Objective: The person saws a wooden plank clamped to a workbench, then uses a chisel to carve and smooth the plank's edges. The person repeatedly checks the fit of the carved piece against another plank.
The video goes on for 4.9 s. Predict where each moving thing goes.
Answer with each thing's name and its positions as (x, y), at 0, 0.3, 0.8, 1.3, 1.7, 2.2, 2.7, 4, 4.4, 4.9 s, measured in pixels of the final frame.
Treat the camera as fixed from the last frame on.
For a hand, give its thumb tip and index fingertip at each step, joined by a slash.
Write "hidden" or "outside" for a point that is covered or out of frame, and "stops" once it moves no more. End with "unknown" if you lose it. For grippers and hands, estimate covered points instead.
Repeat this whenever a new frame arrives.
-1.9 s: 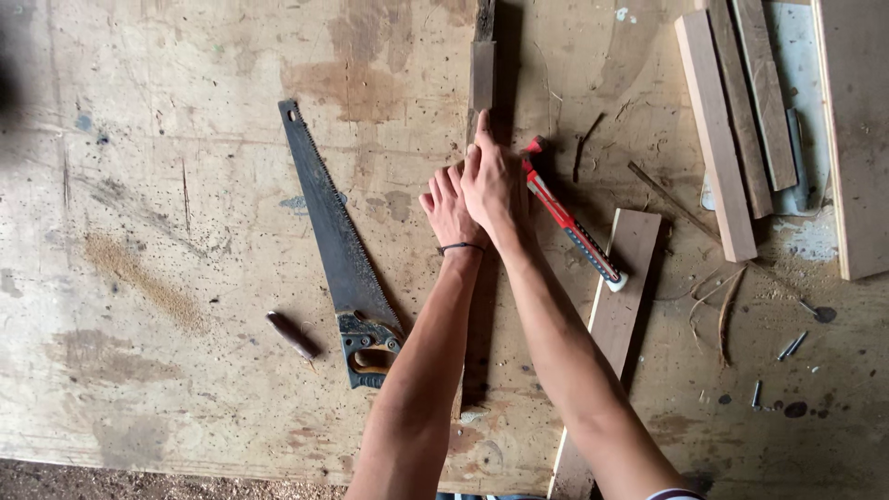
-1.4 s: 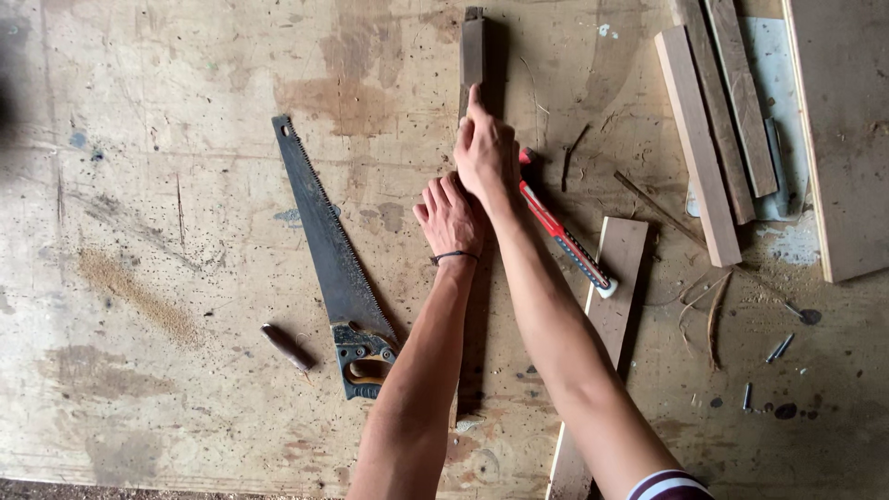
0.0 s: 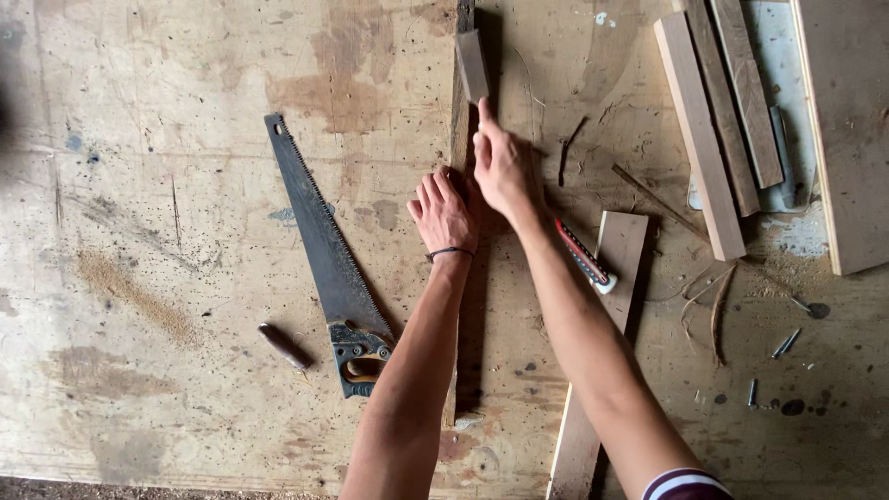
flat metal file with wooden handle: (481, 106) (490, 107) (491, 94) (490, 106) (486, 95) (506, 89) (510, 111) (513, 121) (508, 151) (515, 155)
right hand: (485, 138)/(488, 105) (491, 135)/(495, 100) (490, 120)/(496, 88) (493, 130)/(497, 97) (485, 120)/(493, 77) (512, 104)/(519, 97) (479, 131)/(526, 126) (475, 131)/(526, 137) (467, 159)/(512, 158) (481, 170)/(531, 170)

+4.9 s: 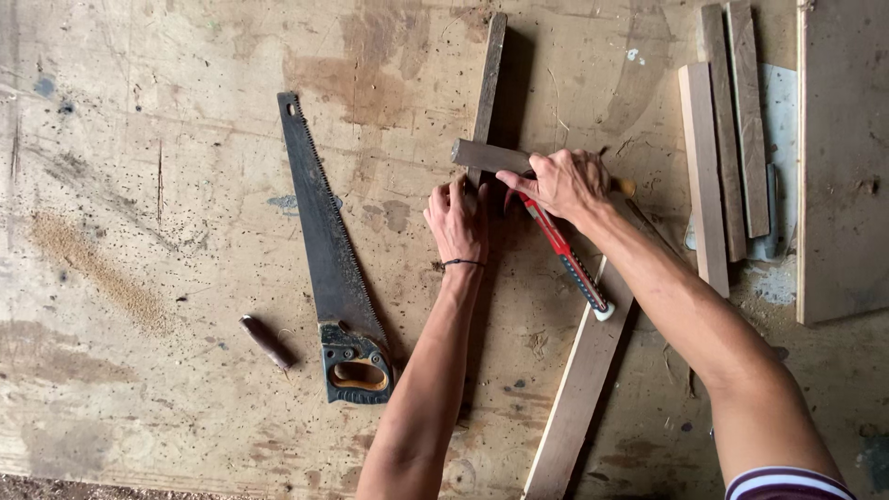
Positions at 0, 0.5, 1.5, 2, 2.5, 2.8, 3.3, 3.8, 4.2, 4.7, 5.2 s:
flat metal file with wooden handle: (539, 168) (527, 151) (542, 103) (544, 101) (537, 104) (536, 93) (539, 95) (535, 113) (536, 92) (538, 67) (534, 57)
left hand: (484, 188)/(459, 172) (479, 186)/(460, 170) (481, 185)/(464, 167) (480, 184)/(463, 168) (481, 184)/(463, 166) (480, 184)/(464, 169) (482, 184)/(464, 168) (479, 178)/(464, 162) (478, 169)/(462, 156) (486, 105)/(464, 103) (482, 107)/(458, 107)
right hand: (504, 180)/(551, 184) (491, 171)/(544, 166) (512, 108)/(552, 124) (511, 108)/(555, 121) (504, 110)/(546, 126) (504, 99)/(545, 115) (505, 106)/(551, 114) (499, 128)/(544, 134) (498, 102)/(544, 116) (501, 73)/(544, 98) (499, 56)/(536, 83)

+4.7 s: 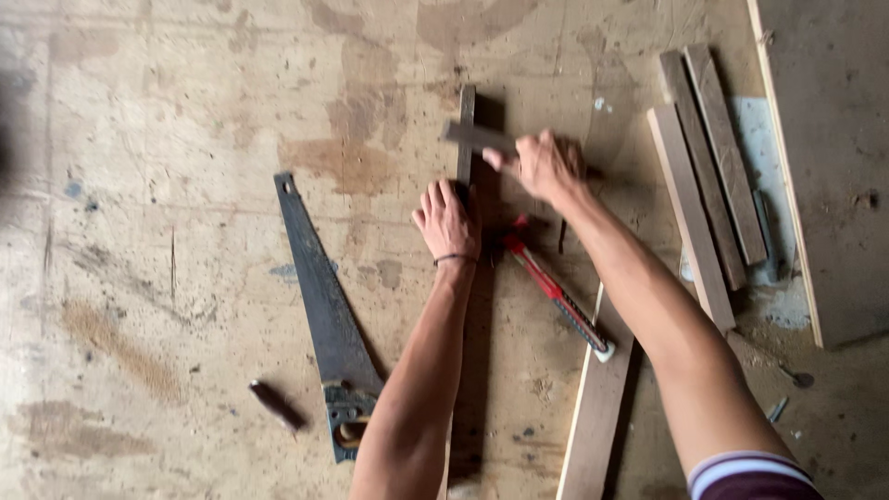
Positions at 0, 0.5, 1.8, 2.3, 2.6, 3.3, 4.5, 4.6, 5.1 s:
flat metal file with wooden handle: (520, 149) (515, 141) (524, 199) (520, 222) (524, 245) (527, 275) (522, 309) (524, 299) (523, 319)
long narrow weathered wooden strip: (458, 278) (455, 282) (471, 294) (470, 297) (475, 300) (479, 303) (476, 296) stops
left hand: (474, 186)/(454, 186) (471, 188)/(449, 190) (480, 283)/(464, 267) (478, 283)/(461, 271) (482, 337)/(450, 325) (485, 343)/(469, 342) (482, 341)/(466, 336) (485, 341)/(465, 335) (481, 392)/(467, 389)
right hand: (486, 157)/(529, 174) (483, 143)/(521, 161) (486, 204)/(476, 174) (476, 223)/(465, 194) (483, 248)/(468, 222) (486, 278)/(475, 251) (481, 313)/(468, 290) (483, 298)/(471, 274) (483, 323)/(472, 296)

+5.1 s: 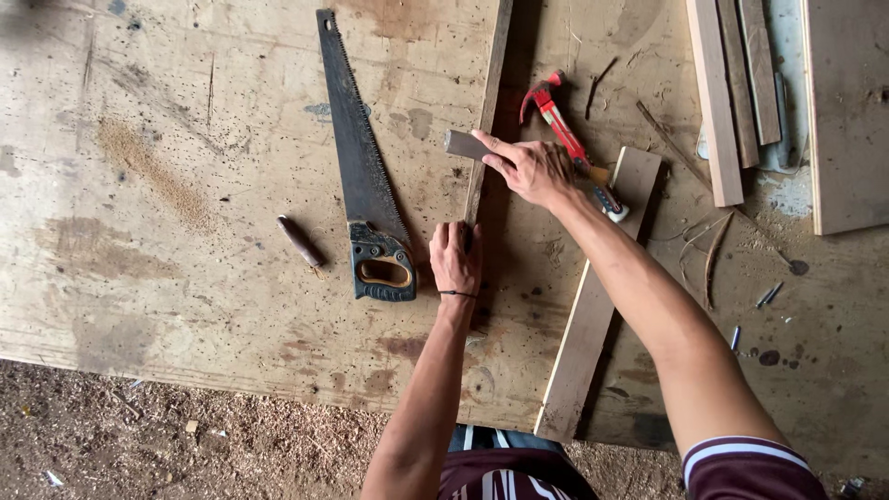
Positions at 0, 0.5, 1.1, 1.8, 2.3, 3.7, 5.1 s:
flat metal file with wooden handle: (525, 158) (524, 182) (517, 203) (513, 192) (519, 161) (503, 242) (498, 300)
long narrow weathered wooden strip: (485, 128) (484, 135) (481, 145) (478, 150) (478, 152) (483, 159) (486, 147)
left hand: (476, 228)/(464, 226) (477, 229)/(465, 227) (481, 258)/(449, 243) (464, 268)/(455, 262) (469, 253)/(459, 245) (469, 271)/(454, 260) (462, 294)/(437, 282)
right hand: (485, 161)/(476, 130) (484, 186)/(475, 157) (479, 204)/(470, 172) (479, 191)/(472, 162) (487, 158)/(483, 130) (468, 246)/(458, 216) (467, 299)/(459, 269)

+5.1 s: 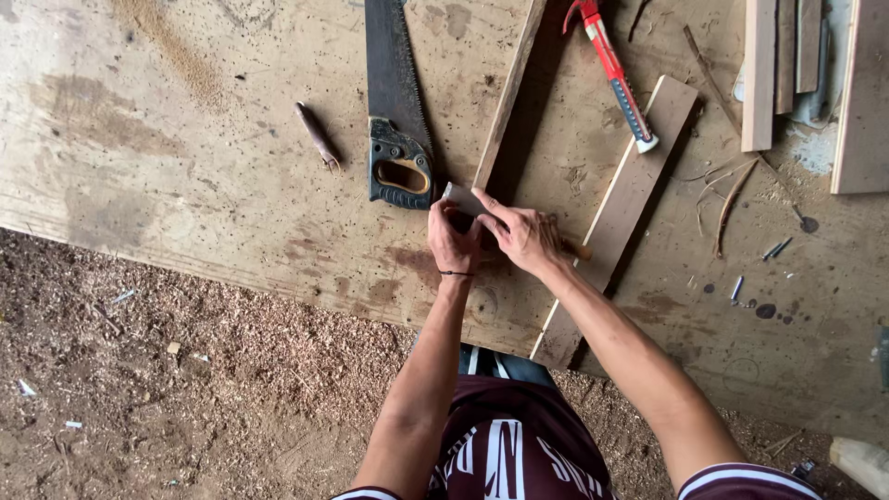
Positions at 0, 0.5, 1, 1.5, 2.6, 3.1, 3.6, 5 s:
flat metal file with wooden handle: (514, 222) (528, 222) (512, 249) (512, 240) (503, 233) (503, 232) (504, 215) (514, 224)
long narrow weathered wooden strip: (521, 53) (518, 60) (518, 62) (514, 76) (505, 74) (506, 72) (508, 70) (510, 63)
left hand: (477, 215)/(453, 199) (475, 211)/(467, 202) (485, 209)/(472, 200) (493, 210)/(477, 185) (486, 209)/(478, 187) (488, 206)/(478, 189) (491, 206)/(478, 192) (497, 200)/(482, 187)
right hand: (482, 220)/(477, 187) (507, 209)/(517, 178) (495, 233)/(512, 201) (499, 212)/(524, 185) (494, 203)/(516, 175) (493, 204)/(519, 177) (497, 192)/(517, 166) (508, 197)/(524, 171)

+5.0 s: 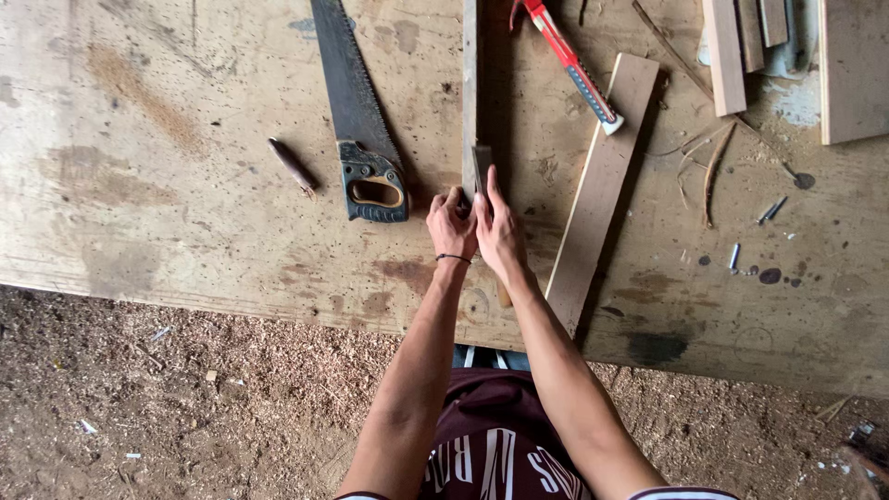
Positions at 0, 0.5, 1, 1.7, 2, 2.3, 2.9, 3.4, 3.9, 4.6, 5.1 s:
flat metal file with wooden handle: (493, 219) (489, 208) (490, 222) (484, 202) (490, 220) (487, 224) (492, 227) (508, 184) (480, 125) (525, 112) (488, 130)
left hand: (475, 197)/(460, 185) (472, 199)/(455, 189) (471, 198)/(455, 186) (469, 201)/(454, 193) (472, 199)/(452, 187) (469, 202)/(453, 189) (474, 198)/(456, 189) (470, 199)/(450, 185) (472, 177)/(443, 144) (472, 163)/(449, 142) (471, 166)/(455, 154)
right hand: (483, 193)/(498, 165) (475, 179)/(492, 148) (479, 193)/(492, 165) (470, 170)/(483, 143) (478, 188)/(489, 160) (473, 198)/(484, 168) (478, 199)/(489, 170) (472, 169)/(515, 127) (451, 135)/(479, 95) (501, 101)/(525, 82) (457, 133)/(488, 105)

